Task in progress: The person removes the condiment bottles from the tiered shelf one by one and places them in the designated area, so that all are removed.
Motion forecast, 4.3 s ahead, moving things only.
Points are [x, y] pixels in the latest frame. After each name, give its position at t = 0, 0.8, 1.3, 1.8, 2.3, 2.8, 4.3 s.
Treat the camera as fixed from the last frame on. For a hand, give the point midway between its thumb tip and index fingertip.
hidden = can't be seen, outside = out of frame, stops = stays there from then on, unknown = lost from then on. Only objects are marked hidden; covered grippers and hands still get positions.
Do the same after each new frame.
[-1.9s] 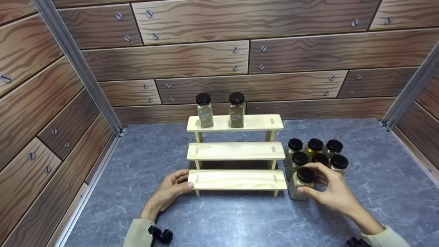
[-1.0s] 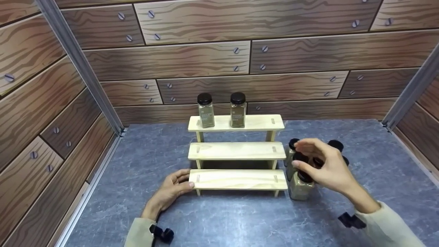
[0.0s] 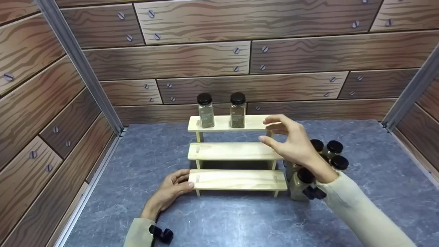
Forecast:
black-lidded glass jar of brown spice: [237, 110] [237, 110] [237, 111] [240, 110] [251, 112] [268, 119] [309, 146]
right hand: [267, 134] [245, 115] [241, 112] [244, 111] [254, 116] [271, 123] [311, 150]

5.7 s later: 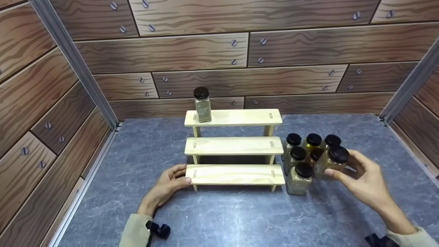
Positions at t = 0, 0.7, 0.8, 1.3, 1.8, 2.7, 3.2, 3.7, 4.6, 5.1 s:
black-lidded glass jar of brown spice: [331, 163] [325, 176] [324, 178] stops
right hand: [334, 165] [327, 178] [326, 179] [323, 183] [320, 182] [306, 159] [271, 150] [245, 138] [214, 111] [207, 104]

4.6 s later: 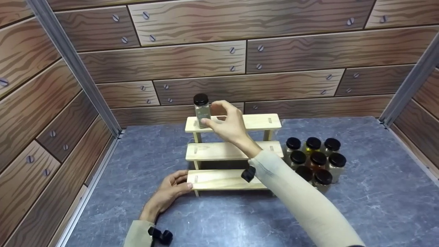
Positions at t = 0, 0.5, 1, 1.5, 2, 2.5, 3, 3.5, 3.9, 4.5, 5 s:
black-lidded glass jar of pale gray-green spice: [202, 111] [202, 111] [202, 111] [216, 113] [232, 120] [248, 129] [271, 137] [297, 142] [315, 145] [338, 153] [347, 160]
right hand: [213, 117] [207, 110] [206, 110] [219, 112] [234, 120] [250, 129] [273, 137] [299, 141] [317, 145] [341, 152] [349, 159]

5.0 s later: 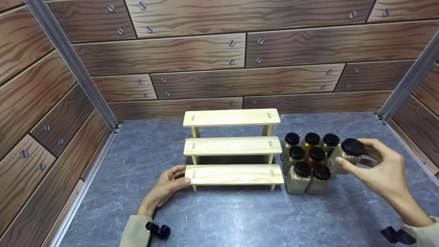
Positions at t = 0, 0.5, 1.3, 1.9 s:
black-lidded glass jar of pale gray-green spice: [346, 156] [346, 161] [341, 177] [338, 180]
right hand: [348, 154] [349, 160] [343, 176] [340, 178]

